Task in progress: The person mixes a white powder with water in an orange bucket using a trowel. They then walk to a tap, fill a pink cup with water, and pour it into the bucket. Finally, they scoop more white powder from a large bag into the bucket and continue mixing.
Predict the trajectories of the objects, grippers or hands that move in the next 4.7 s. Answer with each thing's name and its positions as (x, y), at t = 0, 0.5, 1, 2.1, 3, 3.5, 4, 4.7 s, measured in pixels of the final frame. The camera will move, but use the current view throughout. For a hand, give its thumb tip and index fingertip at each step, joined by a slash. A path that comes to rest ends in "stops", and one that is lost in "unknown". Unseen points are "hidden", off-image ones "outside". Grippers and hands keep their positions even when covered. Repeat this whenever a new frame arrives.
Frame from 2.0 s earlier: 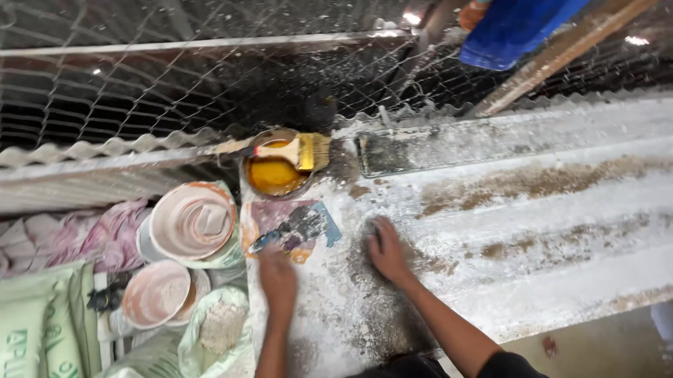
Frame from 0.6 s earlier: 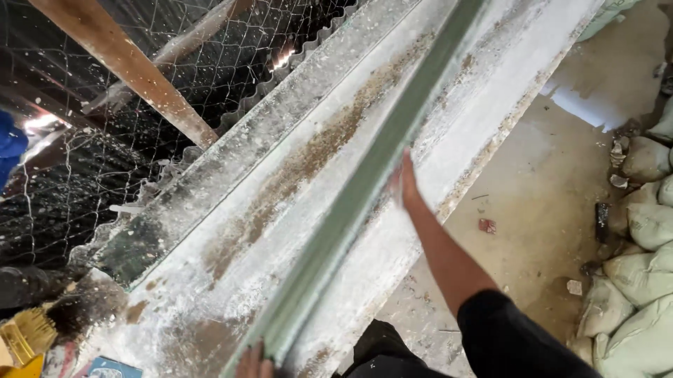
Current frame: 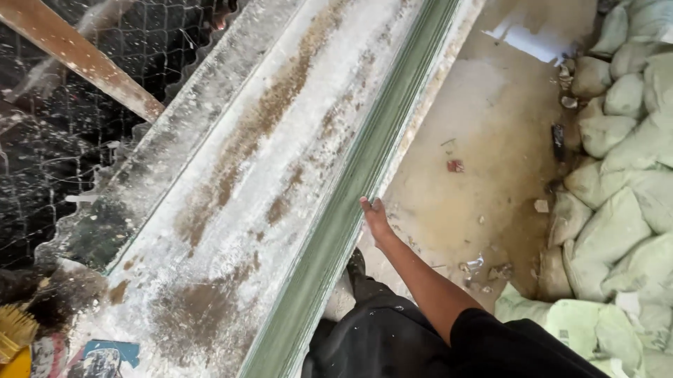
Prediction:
long olive-green cornice mold: (352, 191) (365, 182) (357, 185) (341, 205) (366, 166) (398, 52) stops
long dark green cornice mold: (184, 131) (184, 131) (184, 131) (184, 131) (184, 131) (206, 72) (221, 81) (298, 111)
right hand: (361, 197)/(368, 198) (396, 153)/(411, 155) (379, 174)/(395, 163) (357, 209)/(358, 207) (368, 184)/(389, 163) (282, 135)/(280, 113) (286, 128)/(284, 114) (321, 107)/(333, 115)

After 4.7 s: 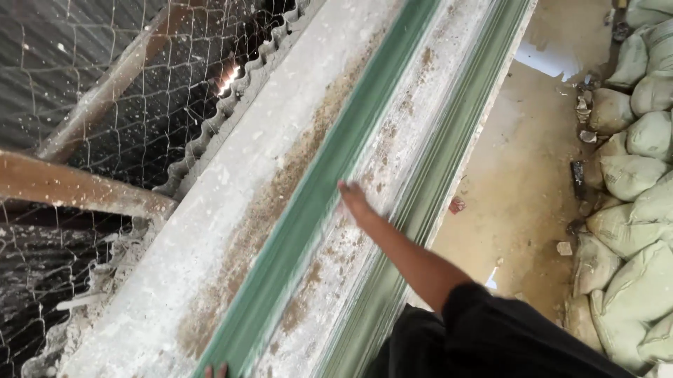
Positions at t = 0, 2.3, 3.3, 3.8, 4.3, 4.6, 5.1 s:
long olive-green cornice mold: (439, 173) (386, 231) (375, 250) (371, 255) stops
long dark green cornice mold: (316, 194) (285, 217) stops
right hand: (340, 183)/(351, 185) (387, 224)/(408, 205) (369, 264)/(379, 233) outside outside outside outside

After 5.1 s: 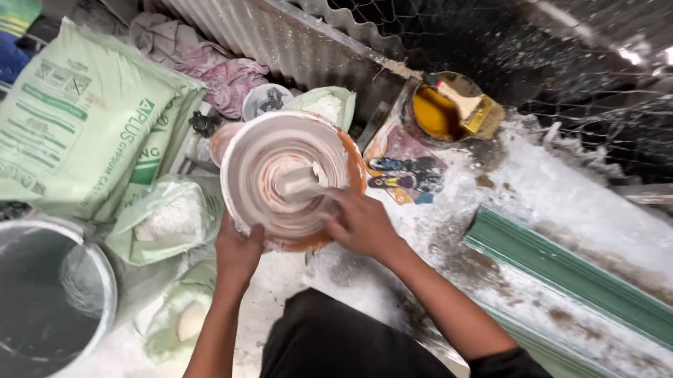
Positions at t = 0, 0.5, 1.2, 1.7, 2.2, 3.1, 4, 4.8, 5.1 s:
orange plaster-coated bucket: (292, 181) (391, 274) (400, 270) stops
small white plastic scoop cup: (298, 184) (377, 261) (395, 258) (405, 261) (405, 253) (401, 258) (403, 247) (398, 246) (402, 243)
purple and yellow handled trowel: (405, 182) (405, 182) (405, 182) (405, 182) (405, 182) (414, 179) (353, 264) (296, 272) (327, 244)
left hand: (263, 224)/(243, 198) (339, 293)/(313, 266) (394, 247)/(374, 228) (404, 247)/(367, 228) (428, 279)/(377, 241) (391, 170)/(387, 160) (330, 291)/(319, 269) (337, 324)/(324, 300) (331, 287)/(322, 260)
right hand: (330, 217)/(329, 190) (380, 276)/(380, 234) (409, 240)/(403, 227) (419, 234)/(397, 240) (417, 234)/(392, 237) (399, 275)/(414, 243) (390, 264)/(412, 234) (395, 267)/(415, 241) (411, 249)/(419, 232)

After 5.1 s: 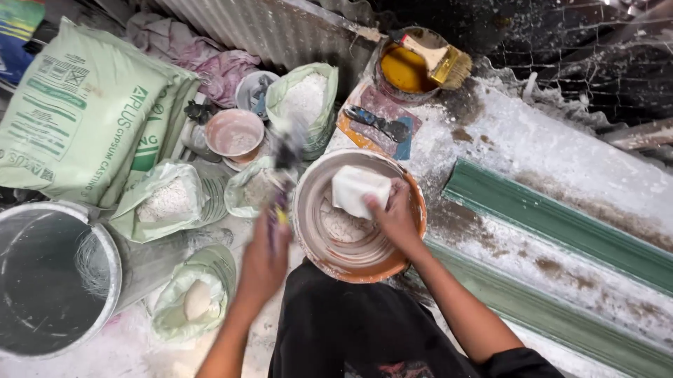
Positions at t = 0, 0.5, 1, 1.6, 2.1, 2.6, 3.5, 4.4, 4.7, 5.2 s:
orange plaster-coated bucket: (359, 215) (359, 215) (356, 215) (347, 209) (351, 200) (357, 205) (365, 219) (293, 204) (292, 209) (285, 209)
small white plastic scoop cup: (360, 192) (437, 135) (402, 154) stops
purple and yellow handled trowel: (281, 189) (352, 143) (372, 141) (372, 141) (372, 141) (372, 141) (338, 163) (325, 226) (335, 228) (355, 236)
left hand: (284, 227)/(277, 205) (328, 148)/(333, 144) (319, 145)/(320, 140) (314, 186)/(317, 168) (293, 162)/(290, 160) (319, 223)/(324, 193) (317, 179)/(317, 175) (333, 231)/(325, 225) (355, 210)/(343, 209) (353, 206)/(352, 215)
right hand: (370, 199)/(379, 184) (464, 134)/(429, 138) (428, 184)/(416, 176) (381, 152)/(377, 141) (394, 218)/(394, 205) (412, 178)/(412, 151) (424, 199)/(419, 173) (329, 152)/(316, 142) (318, 159)/(305, 150) (320, 156)/(307, 145)

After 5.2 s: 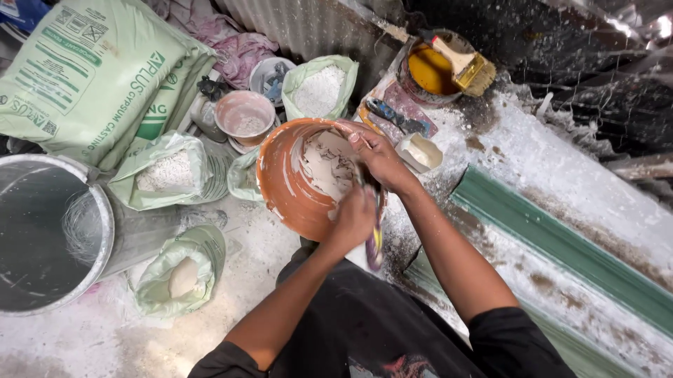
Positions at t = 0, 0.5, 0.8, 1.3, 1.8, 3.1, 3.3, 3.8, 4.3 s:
orange plaster-coated bucket: (320, 181) (324, 180) (316, 188) (315, 175) (303, 190) (310, 169) (306, 179) (307, 198) (346, 194)
purple and yellow handled trowel: (371, 223) (330, 229) (343, 221) (336, 198) hidden (282, 180) (273, 178) hidden hidden
left hand: (371, 194)/(368, 203) (354, 171)/(350, 172) (371, 181)/(365, 171) (359, 166)/(354, 157) (351, 182)/(344, 159) (319, 161)/(318, 166) (315, 160)/(314, 160) (307, 172)/(306, 173) (327, 170)/(328, 162)
right hand: (351, 137)/(338, 125) (351, 128)/(339, 119) (329, 146)/(317, 135) (330, 134)/(318, 125) (301, 153)/(291, 140) (348, 148)/(327, 120) (346, 161)/(322, 133) (348, 173)/(319, 143) (356, 161)/(340, 139)

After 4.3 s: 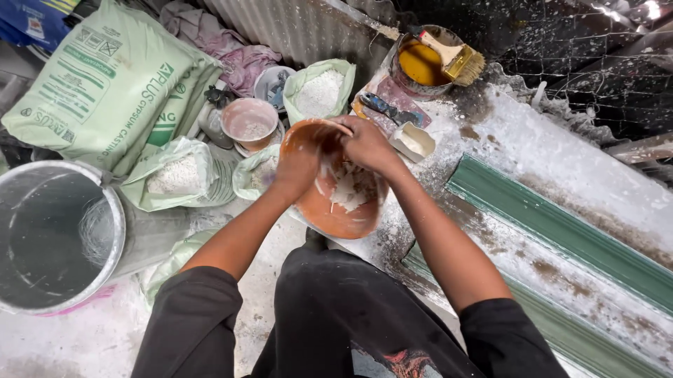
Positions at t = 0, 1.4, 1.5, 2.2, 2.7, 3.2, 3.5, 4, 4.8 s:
orange plaster-coated bucket: (334, 178) (339, 168) (334, 165) (352, 160) (352, 162) (354, 157) (360, 154) (337, 157) (336, 157)
purple and yellow handled trowel: hidden (291, 149) (305, 183) (329, 179) (336, 148) (331, 163) (373, 182) (379, 194) (336, 202)
left hand: (319, 161)/(320, 154) (305, 160)/(304, 158) (305, 171)/(302, 171) (336, 178)/(334, 178) (358, 143)/(363, 145) (345, 156)/(351, 140) (365, 189)/(372, 181) (381, 148)/(386, 153) (372, 178)/(371, 182)
right hand: (343, 146)/(327, 126) (337, 113)/(334, 114) (341, 108)/(338, 109) (384, 109)/(377, 108) (392, 122)/(384, 121) (409, 130)/(402, 125) (407, 149)/(430, 136) (362, 125)/(359, 111) (356, 128)/(349, 116)

